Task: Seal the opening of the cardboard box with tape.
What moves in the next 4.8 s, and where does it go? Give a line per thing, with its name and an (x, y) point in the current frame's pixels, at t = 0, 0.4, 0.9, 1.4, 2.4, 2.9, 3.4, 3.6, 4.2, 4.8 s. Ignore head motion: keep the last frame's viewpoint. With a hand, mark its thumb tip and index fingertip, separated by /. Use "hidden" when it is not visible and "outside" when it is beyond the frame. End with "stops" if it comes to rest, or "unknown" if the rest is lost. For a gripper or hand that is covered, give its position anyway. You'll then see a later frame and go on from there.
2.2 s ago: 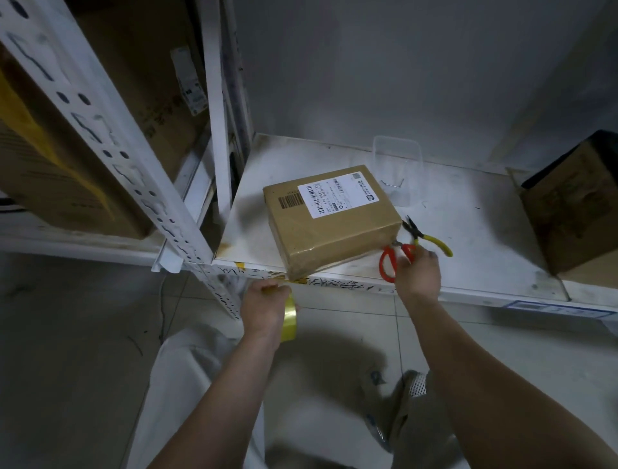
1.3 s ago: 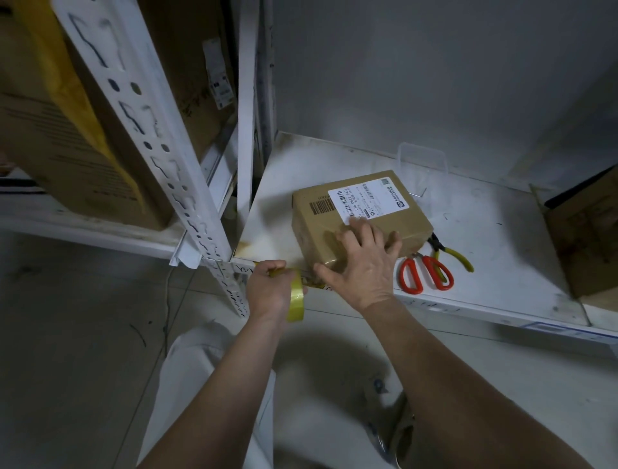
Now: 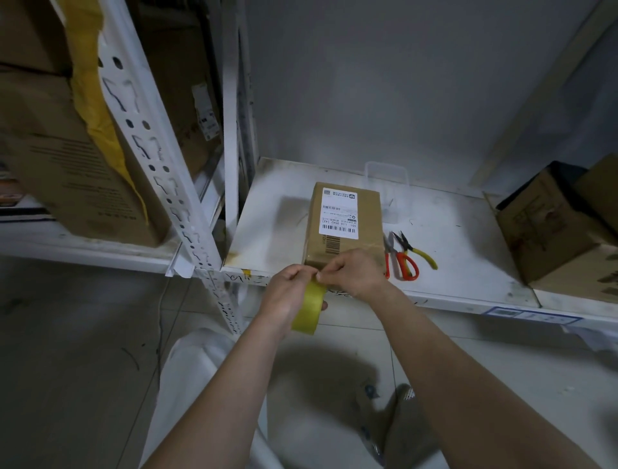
yellow tape roll: (309, 308) (316, 306) (319, 303) stops
left hand: (312, 270)/(321, 270) (329, 294)/(332, 295) (329, 267)/(327, 284) (326, 266)/(322, 280) (322, 267)/(311, 247) (321, 269)/(321, 276) (327, 277)/(331, 284) (324, 287)/(329, 290) (331, 279)/(321, 279) (328, 283)/(311, 274)
right hand: (314, 277)/(317, 275) (327, 267)/(327, 272) (336, 238)/(339, 247) (329, 234)/(336, 243) (325, 241)/(331, 248) (319, 244)/(327, 244) (306, 262)/(321, 230) (304, 269)/(315, 229) (346, 234)/(354, 216) (394, 257)/(413, 265)

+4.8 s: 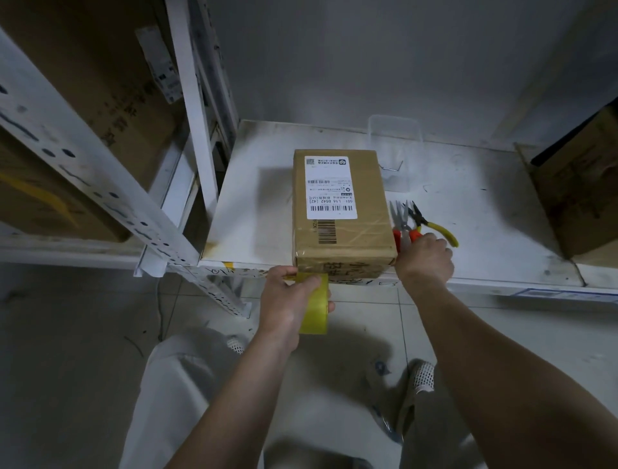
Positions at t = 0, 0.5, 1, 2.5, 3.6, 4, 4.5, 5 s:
small cardboard box with white label: (342, 213) (342, 213) (342, 213) (342, 213) (342, 213) (325, 207) (323, 208) (320, 186)
yellow tape roll: (314, 305) (313, 307) (306, 309) (317, 338) (404, 228) (412, 230) stops
red-handled scissors: (405, 230) (430, 206) (406, 301) (416, 303) (449, 243) (459, 247) stops
left hand: (322, 280)/(301, 268) (321, 287)/(311, 271) (314, 280)/(308, 275) (332, 304)/(329, 294) (415, 249)/(424, 227) (325, 252)/(300, 208) (297, 268)/(300, 218) (292, 231)/(285, 193)
right hand: (404, 236)/(428, 244) (413, 226)/(419, 217) (392, 314)/(403, 312) (405, 323)/(426, 305) (462, 248)/(461, 245) (359, 230)/(366, 207) (353, 256)/(364, 209) (361, 229)/(361, 195)

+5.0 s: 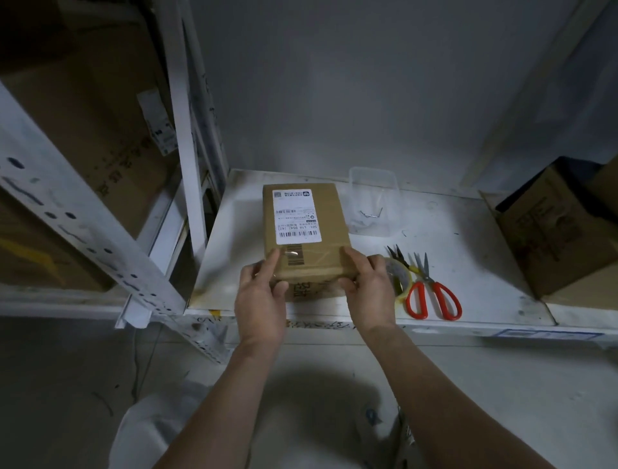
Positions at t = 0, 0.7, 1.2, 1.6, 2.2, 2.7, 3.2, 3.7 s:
small cardboard box with white label: (307, 236) (314, 197) stops
yellow tape roll: (397, 278) (397, 278) (393, 269) (382, 256) (427, 237) (425, 215) stops
red-handled scissors: (429, 292) (429, 292) (443, 273) (434, 257) (473, 231) (470, 221) (444, 248) (446, 244)
yellow-handled pliers: (404, 263) (404, 263) (404, 263) (403, 265) (441, 242) (445, 227) stops
left hand: (280, 280)/(274, 243) (342, 240)/(316, 229) (399, 289)/(380, 250) (392, 275)/(363, 233) (436, 257)/(417, 235) (426, 231)/(419, 224) (406, 254)/(408, 238) (380, 262)/(385, 248)
right hand: (346, 277)/(345, 244) (417, 257)/(426, 241) (426, 280)/(449, 281) (417, 267)/(434, 267) (453, 244)/(470, 239) (448, 231)/(465, 225) (420, 260)/(438, 264) (439, 251)/(453, 254)

